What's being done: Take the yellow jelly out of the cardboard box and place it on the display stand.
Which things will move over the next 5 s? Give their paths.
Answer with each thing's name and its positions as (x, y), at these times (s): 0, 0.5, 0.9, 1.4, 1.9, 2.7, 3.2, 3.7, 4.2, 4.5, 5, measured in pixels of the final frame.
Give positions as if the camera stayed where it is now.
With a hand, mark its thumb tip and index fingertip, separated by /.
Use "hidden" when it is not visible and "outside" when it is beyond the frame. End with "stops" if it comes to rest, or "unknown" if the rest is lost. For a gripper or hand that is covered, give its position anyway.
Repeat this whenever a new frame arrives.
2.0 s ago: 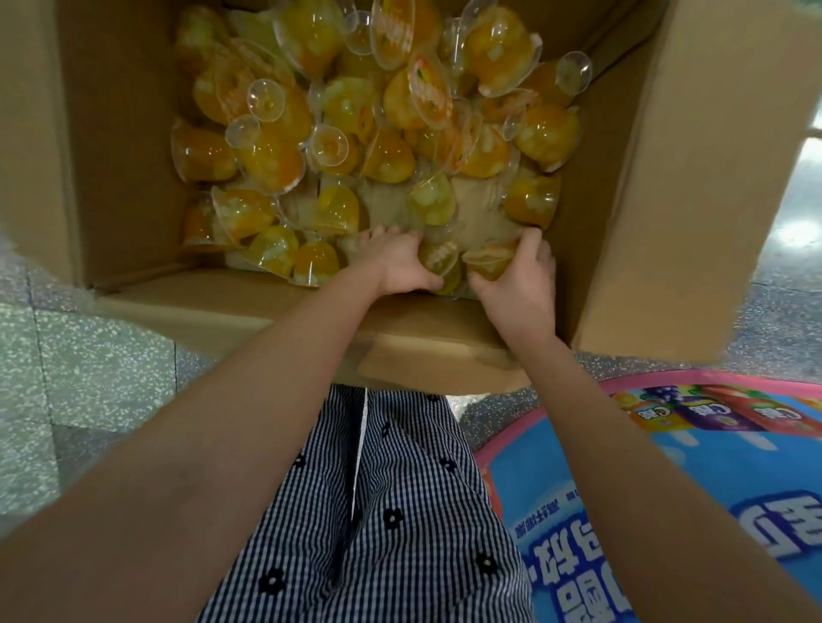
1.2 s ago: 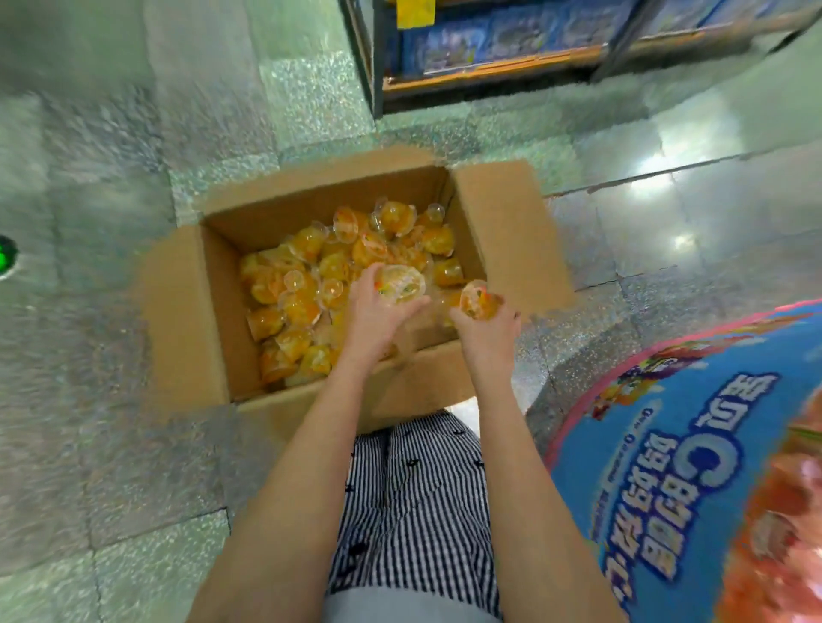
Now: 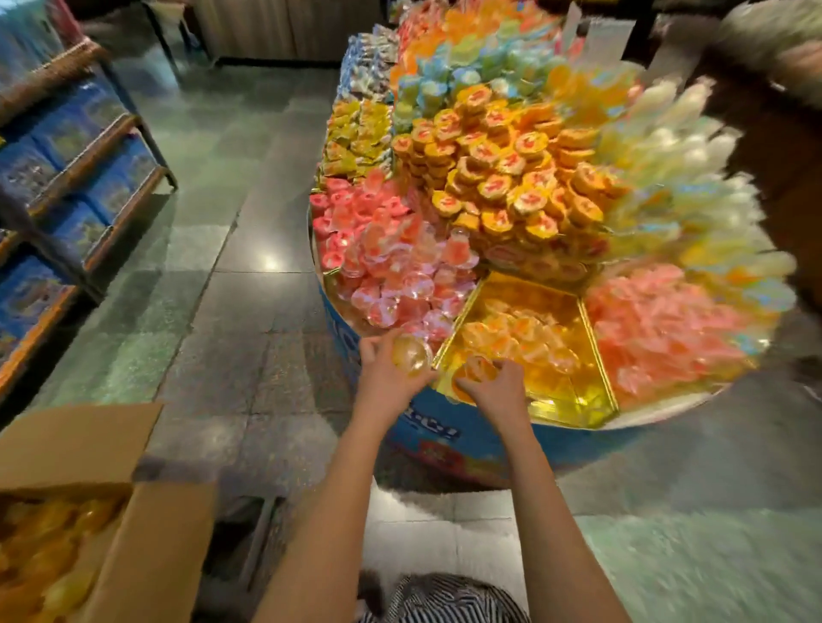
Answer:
yellow jelly cup: (410, 353) (507, 358) (540, 357) (543, 384) (543, 382) stops
yellow jelly cup: (479, 369) (576, 388) (573, 366) (565, 388) (566, 386) (570, 387) (579, 377) (573, 391) stops
left hand: (438, 370)/(402, 327) (528, 371)/(500, 336) (546, 376)/(544, 341) (539, 394)/(557, 368) (539, 391)/(551, 368) (545, 387)/(555, 371) (536, 364)/(543, 347) (417, 370)/(420, 336) (138, 462)/(127, 426) outside outside
right hand: (455, 379)/(485, 367) (556, 391)/(590, 381) (564, 378)/(583, 359) (556, 398)/(574, 375) (559, 396)/(572, 369) (570, 395)/(571, 371) (575, 389)/(580, 368) (440, 379)/(446, 346) (200, 431)/(207, 392) (79, 511)/(87, 483) (68, 563)/(75, 536)

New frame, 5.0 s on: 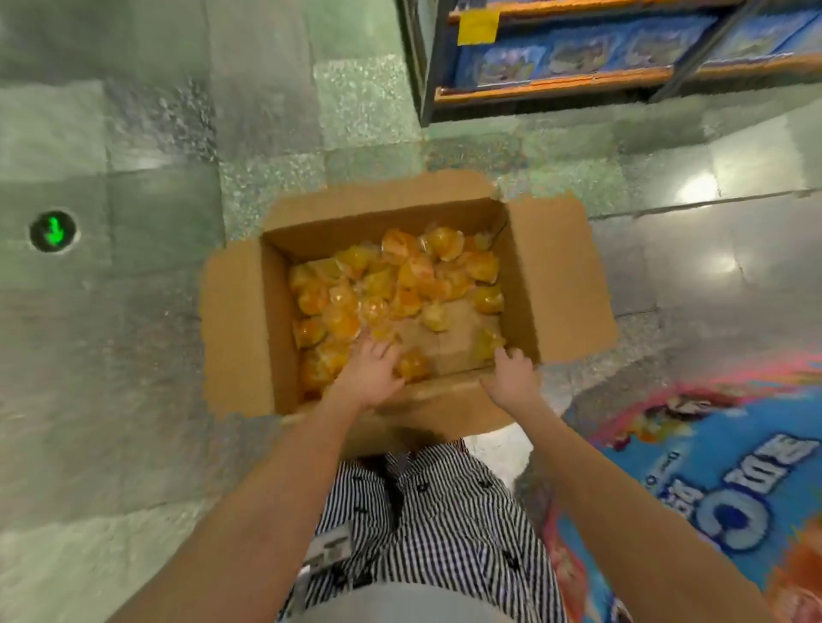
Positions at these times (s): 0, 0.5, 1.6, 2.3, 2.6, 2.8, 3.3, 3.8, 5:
orange-yellow jelly cup: (412, 366) (412, 366) (426, 356) (409, 338) (427, 326) (463, 334) (646, 485) outside outside
yellow jelly cup: (487, 343) (487, 343) (459, 339) (464, 336) (488, 350) (519, 382) (684, 572) outside outside
left hand: (404, 378)/(402, 341) (414, 375)/(409, 343) (429, 371)/(418, 337) (413, 341)/(393, 326) (415, 322)/(408, 319) (456, 322)/(448, 286) (654, 510)/(652, 452) outside outside
right hand: (481, 374)/(496, 356) (482, 350)/(486, 331) (454, 349)/(462, 331) (450, 351)/(475, 331) (476, 350)/(511, 343) (499, 376)/(536, 360) (669, 557)/(712, 557) outside outside

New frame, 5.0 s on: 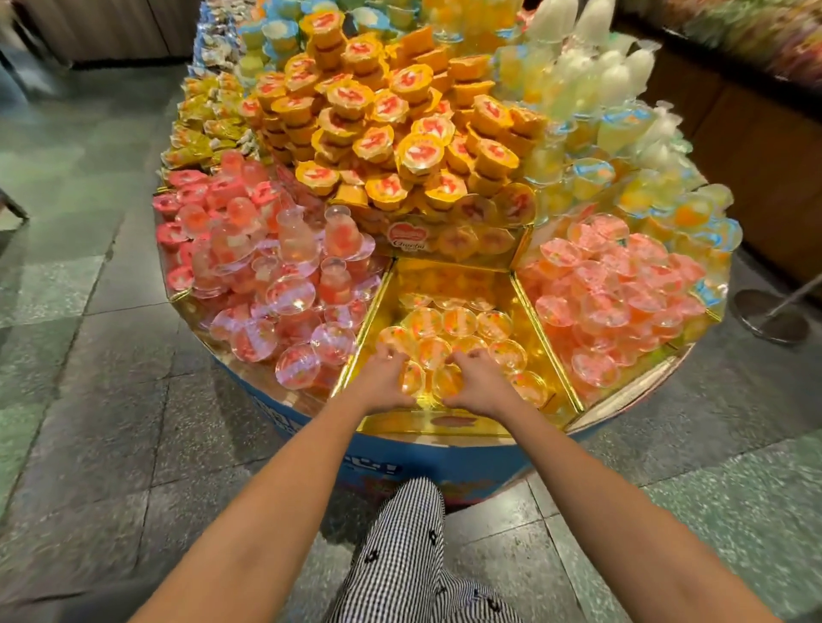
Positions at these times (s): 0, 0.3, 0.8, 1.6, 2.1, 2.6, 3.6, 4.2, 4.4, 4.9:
left hand: (418, 402)/(407, 356) (420, 402)/(411, 361) (413, 400)/(413, 345) (420, 398)/(409, 341) (393, 392)/(387, 340) (40, 563)/(17, 489) outside outside outside outside
right hand: (440, 401)/(448, 363) (441, 408)/(429, 369) (448, 405)/(435, 366) (445, 405)/(439, 356) (456, 403)/(462, 344) (160, 525)/(189, 444) outside outside outside outside

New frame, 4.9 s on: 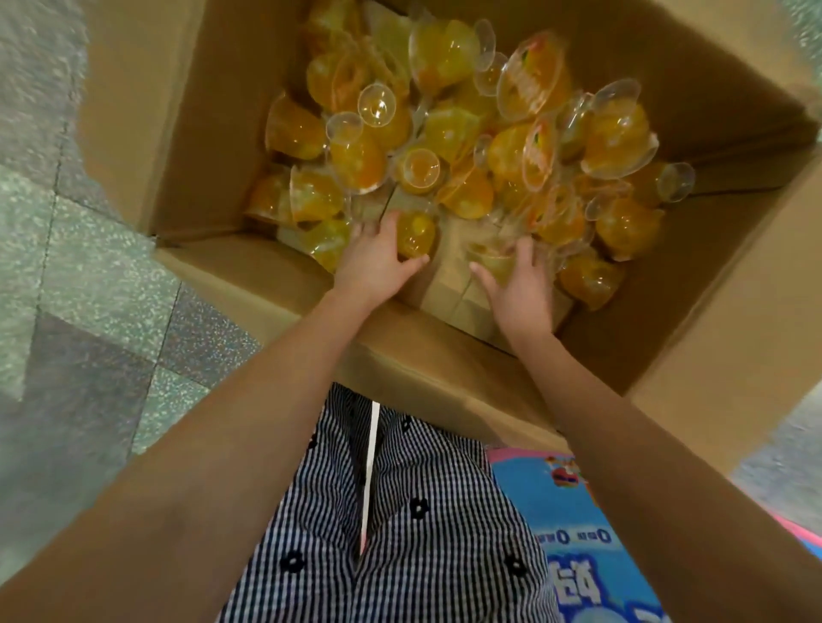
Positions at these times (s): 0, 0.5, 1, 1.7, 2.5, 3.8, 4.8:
yellow jelly cup: (415, 234) (417, 250) (388, 181) hidden outside outside outside
greenish-yellow jelly cup: (495, 259) (491, 263) (550, 300) hidden outside outside outside
left hand: (425, 252)/(397, 206) (430, 273)/(404, 216) (412, 229)/(391, 115) unknown
right hand: (473, 261)/(504, 254) (479, 274)/(507, 247) (507, 310)/(594, 293) unknown

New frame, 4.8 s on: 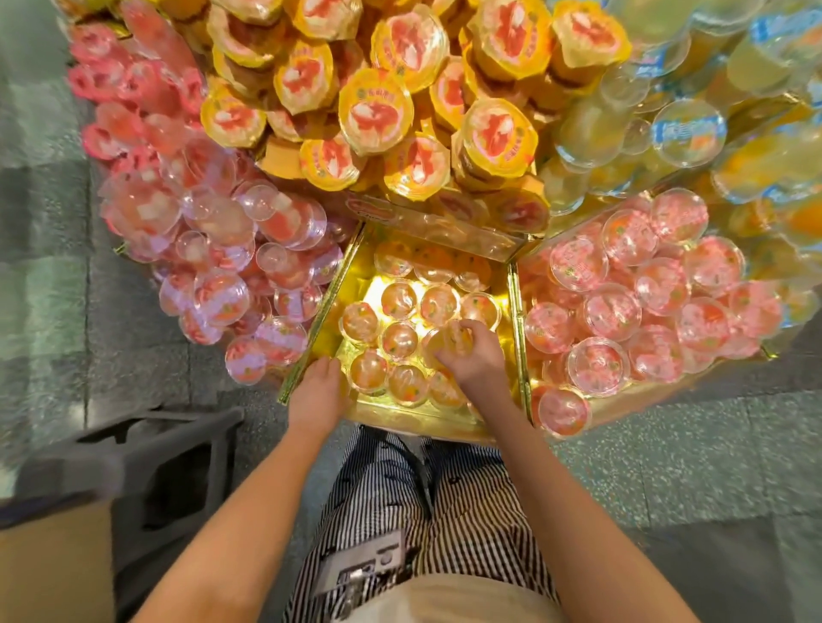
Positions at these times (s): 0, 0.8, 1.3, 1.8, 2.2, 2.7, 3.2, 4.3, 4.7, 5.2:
greenish-yellow jelly cup: (451, 342) (468, 281) (472, 272) (474, 268) (471, 265) (456, 284) hidden hidden hidden hidden
left hand: (347, 397)/(335, 372) (361, 352)/(362, 328) (385, 305)/(390, 276) (414, 302)/(423, 262) (402, 301)/(412, 262) (385, 320)/(394, 279) (169, 426)/(147, 373) outside outside outside
right hand: (433, 349)/(457, 323) (460, 301)/(474, 280) (470, 293)/(472, 269) (472, 287)/(476, 273) (461, 293)/(473, 270) (425, 351)/(454, 327) (247, 437)/(251, 384) outside outside outside

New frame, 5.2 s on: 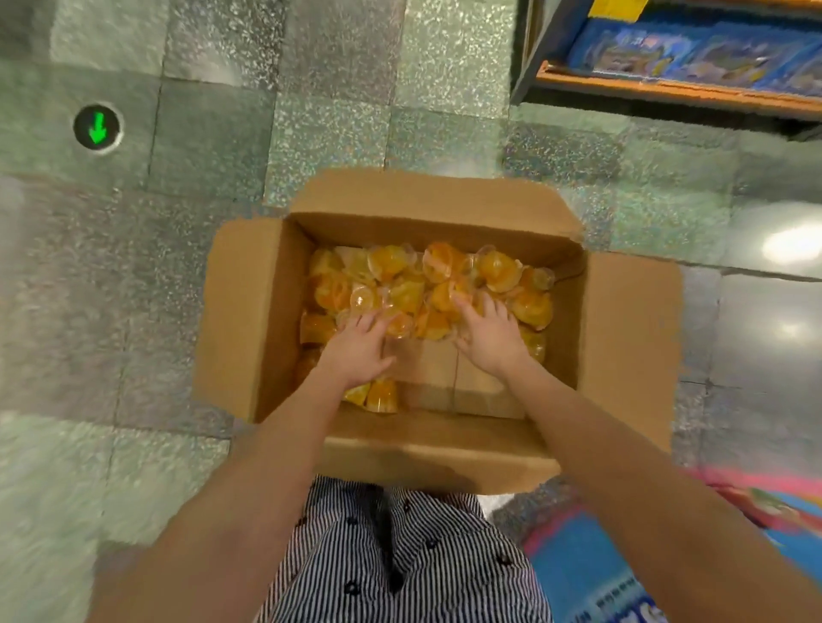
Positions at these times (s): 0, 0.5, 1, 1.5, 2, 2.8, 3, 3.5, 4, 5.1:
orange-yellow jelly cup: (397, 322) (397, 322) (401, 323) (405, 315) (408, 366) outside outside outside outside outside
orange-yellow jelly cup: (451, 297) (451, 297) (456, 309) (477, 333) (506, 406) outside outside outside outside outside
left hand: (396, 354)/(394, 306) (402, 342)/(397, 308) (403, 343)/(391, 322) (421, 340)/(396, 318) (420, 411)/(448, 316) outside outside outside outside outside
right hand: (452, 331)/(459, 291) (450, 308)/(441, 275) (452, 324)/(452, 288) (462, 351)/(478, 306) (474, 423)/(516, 375) outside outside outside outside outside

